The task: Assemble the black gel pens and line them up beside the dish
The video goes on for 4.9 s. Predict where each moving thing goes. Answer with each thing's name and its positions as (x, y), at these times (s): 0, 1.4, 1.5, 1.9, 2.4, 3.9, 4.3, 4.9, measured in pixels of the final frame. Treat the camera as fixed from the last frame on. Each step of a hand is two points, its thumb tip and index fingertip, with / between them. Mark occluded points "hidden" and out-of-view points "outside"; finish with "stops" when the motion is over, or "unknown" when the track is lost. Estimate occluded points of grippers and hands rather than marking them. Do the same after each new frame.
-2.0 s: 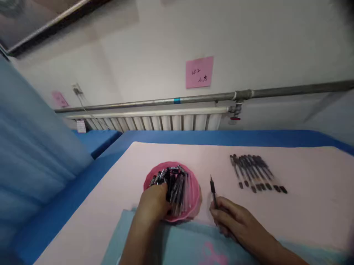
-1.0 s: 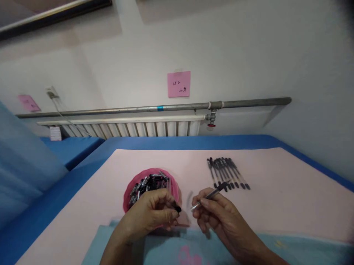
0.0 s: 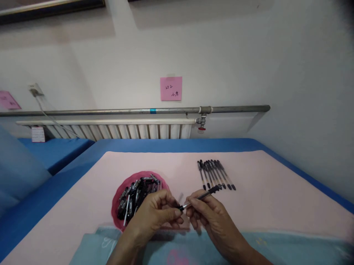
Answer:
black gel pen barrel: (202, 197) (201, 196) (202, 194) (196, 194) (186, 209) (184, 213) (177, 226) (176, 229)
small black pen end plug: (180, 208) (180, 205) (180, 208) (181, 219) (181, 232) (180, 238) (189, 256) (193, 260)
small metal pen tip cone: hidden hidden hidden hidden hidden hidden (162, 192) (160, 199)
left hand: (183, 209)/(175, 207) (186, 197)/(184, 212) (187, 197)/(183, 210) (184, 205)/(185, 202) (122, 183)/(125, 187) unknown
right hand: (191, 197)/(190, 203) (192, 194)/(193, 198) (192, 194)/(194, 197) (189, 192)/(190, 201) (179, 207)/(183, 218) (177, 217)/(181, 224) (172, 228)/(179, 239) (173, 235)/(179, 243)

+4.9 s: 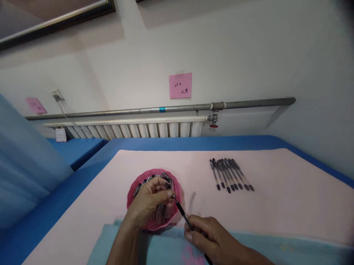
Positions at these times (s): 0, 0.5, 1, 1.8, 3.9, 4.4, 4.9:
black gel pen barrel: (190, 227) (192, 222) (196, 223) (195, 218) hidden hidden hidden
small black pen end plug: (209, 260) (209, 256) (214, 258) (209, 251) hidden hidden hidden
small metal pen tip cone: (173, 197) (178, 195) (181, 193) (182, 187) (182, 186) hidden hidden
left hand: (175, 190)/(169, 187) (180, 186)/(173, 185) (183, 183)/(176, 184) (182, 182)/(184, 189) (188, 186)/(189, 192) (151, 178)/(152, 175) (152, 178)/(153, 179)
right hand: (187, 233)/(194, 241) (186, 223)/(197, 235) (191, 219)/(188, 231) (189, 215)/(194, 230) unknown

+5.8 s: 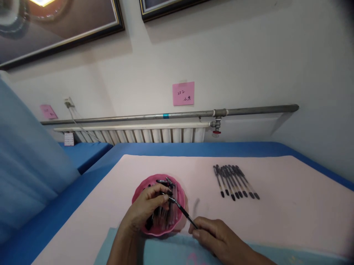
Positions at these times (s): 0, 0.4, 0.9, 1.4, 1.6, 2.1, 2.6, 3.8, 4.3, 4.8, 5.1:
black gel pen barrel: (193, 224) (196, 229) (196, 226) (201, 214) (205, 212) (201, 211) (203, 211) (201, 222) (220, 216) (223, 242) (220, 240)
small black pen end plug: hidden hidden hidden hidden hidden hidden hidden (221, 253) (211, 238) outside hidden
small metal pen tip cone: (175, 202) (179, 198) (183, 193) (187, 188) (190, 185) (189, 187) (189, 187) hidden (230, 192) (238, 213) (234, 214)
black and clear pen cap: (170, 199) (173, 196) (173, 197) (168, 187) (169, 186) (159, 184) (160, 187) hidden (179, 219) outside outside
left hand: (170, 196)/(170, 192) (177, 198)/(175, 196) (174, 191)/(171, 195) (166, 181)/(167, 187) (164, 180)/(166, 185) (154, 175)/(157, 183) (155, 175)/(159, 183) (188, 191)/(184, 198) (178, 195)/(186, 204) outside outside
right hand: (193, 231)/(199, 242) (193, 231)/(196, 244) (192, 229)/(200, 244) (196, 212)/(199, 225) (197, 209)/(204, 220) (195, 210)/(202, 223) (196, 211)/(205, 221) (196, 214)/(201, 235) (213, 214)/(211, 218) (216, 234)/(219, 242) (211, 230)/(203, 228)

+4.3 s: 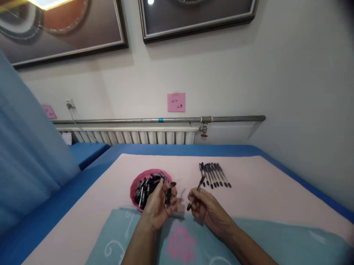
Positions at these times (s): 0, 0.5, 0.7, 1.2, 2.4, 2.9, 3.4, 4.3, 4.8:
black gel pen barrel: (196, 193) (197, 209) (197, 211) (198, 210) (206, 221) (208, 212) (203, 210) (201, 204) (202, 204)
small black pen end plug: (189, 207) (190, 224) hidden hidden (188, 220) hidden hidden hidden hidden
small metal pen tip cone: (204, 176) (208, 190) (207, 193) (208, 194) (215, 248) hidden hidden hidden hidden
black and clear pen cap: (168, 197) (181, 226) (189, 244) hidden (184, 187) (186, 186) stops
left hand: (168, 179)/(174, 187) (194, 223)/(188, 236) (193, 223)/(195, 240) (201, 229)/(195, 243) (187, 182)/(184, 179) (184, 183)/(186, 183) (185, 183)/(186, 184) (185, 178)/(182, 181) (184, 178)/(183, 180)
right hand: (192, 191)/(191, 195) (192, 204)/(195, 210) (191, 205)/(185, 205) (192, 208)/(186, 203) (207, 219)/(194, 200) (204, 204)/(199, 197) (200, 207)/(195, 198) (201, 205)/(195, 201) (201, 205)/(196, 202)

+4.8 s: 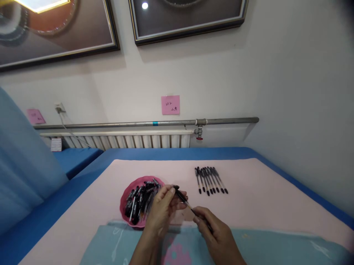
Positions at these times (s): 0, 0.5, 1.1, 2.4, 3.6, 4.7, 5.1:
black gel pen barrel: (197, 215) (199, 216) (198, 219) (186, 235) (189, 224) (200, 222) (202, 224)
black and clear pen cap: (181, 197) (181, 199) (182, 202) (153, 186) (164, 197) (188, 205) (193, 213)
left hand: (176, 187)/(176, 189) (178, 189)/(179, 191) (180, 192)/(179, 195) (150, 178)/(148, 190) (164, 190)/(163, 185) (164, 184)/(180, 183) (142, 190)/(176, 191)
right hand: (195, 217)/(191, 212) (196, 217)/(191, 209) (195, 218)/(189, 216) (182, 227)/(183, 233) (184, 220)/(184, 221) (192, 211)/(192, 216) (196, 215)/(192, 222)

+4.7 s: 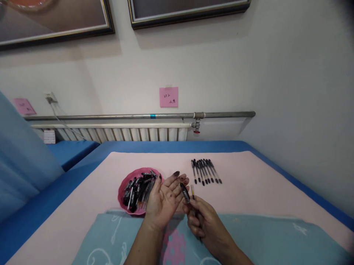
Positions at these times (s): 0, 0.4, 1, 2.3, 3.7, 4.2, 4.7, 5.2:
black gel pen barrel: (195, 208) (198, 210) (200, 207) (203, 209) (198, 209) (204, 209) (201, 206) (201, 193)
small metal pen tip cone: hidden hidden hidden (205, 235) (193, 230) (202, 230) (194, 223) (183, 189)
black and clear pen cap: (185, 193) (189, 200) (193, 195) (181, 189) (165, 182) (150, 176) (161, 183) hidden
left hand: (162, 174)/(178, 173) (140, 179)/(174, 180) (167, 180)/(181, 177) (177, 187)/(177, 181) (163, 179)/(164, 173) (146, 175)/(147, 170) (157, 179)/(158, 176) (187, 197)/(184, 195)
right hand: (188, 199)/(188, 203) (192, 202)/(189, 208) (197, 197)/(191, 203) (200, 189)/(197, 198) (197, 192)/(194, 196) (201, 190)/(197, 194) (201, 190)/(198, 192) (206, 190)/(204, 189)

